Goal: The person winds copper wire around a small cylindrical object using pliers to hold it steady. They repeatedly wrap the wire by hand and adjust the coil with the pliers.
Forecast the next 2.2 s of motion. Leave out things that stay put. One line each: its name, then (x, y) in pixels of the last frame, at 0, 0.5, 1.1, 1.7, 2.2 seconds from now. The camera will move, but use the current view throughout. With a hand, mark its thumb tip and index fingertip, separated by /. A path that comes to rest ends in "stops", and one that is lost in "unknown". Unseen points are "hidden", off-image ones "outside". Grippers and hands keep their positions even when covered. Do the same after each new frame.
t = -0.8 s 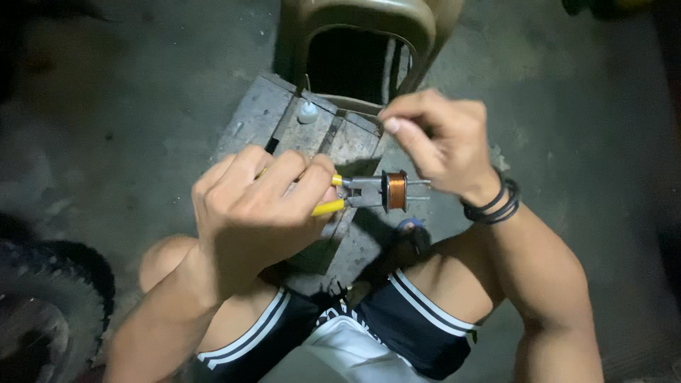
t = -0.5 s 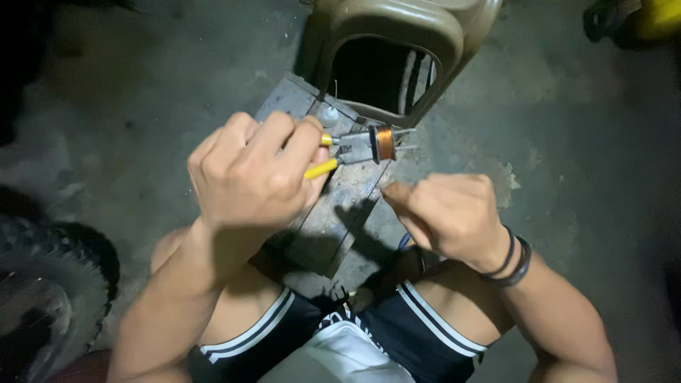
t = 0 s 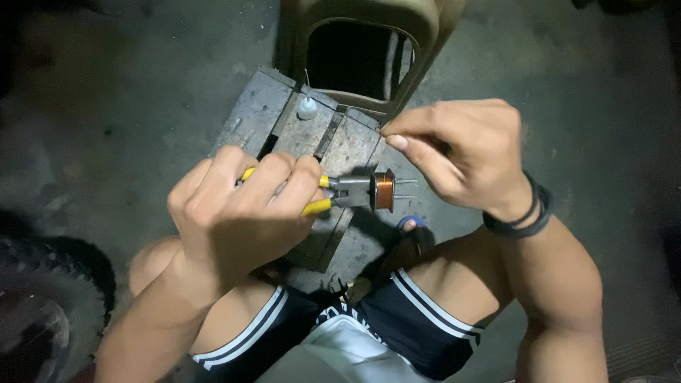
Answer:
yellow-handled pliers: (336, 191) (312, 155) (337, 192) (344, 200) (326, 175)
copper wire coil on black bobbin: (383, 190) (357, 144) (383, 192) (391, 202) (370, 171)
left hand: (290, 164)/(296, 180) (264, 141)/(274, 151) (284, 162)/(294, 186) (292, 168)/(302, 193) (279, 148)/(282, 166)
right hand: (393, 135)/(387, 134) (391, 192)/(376, 204) (376, 154)/(370, 158) (428, 155)/(408, 169) (388, 214)/(382, 220)

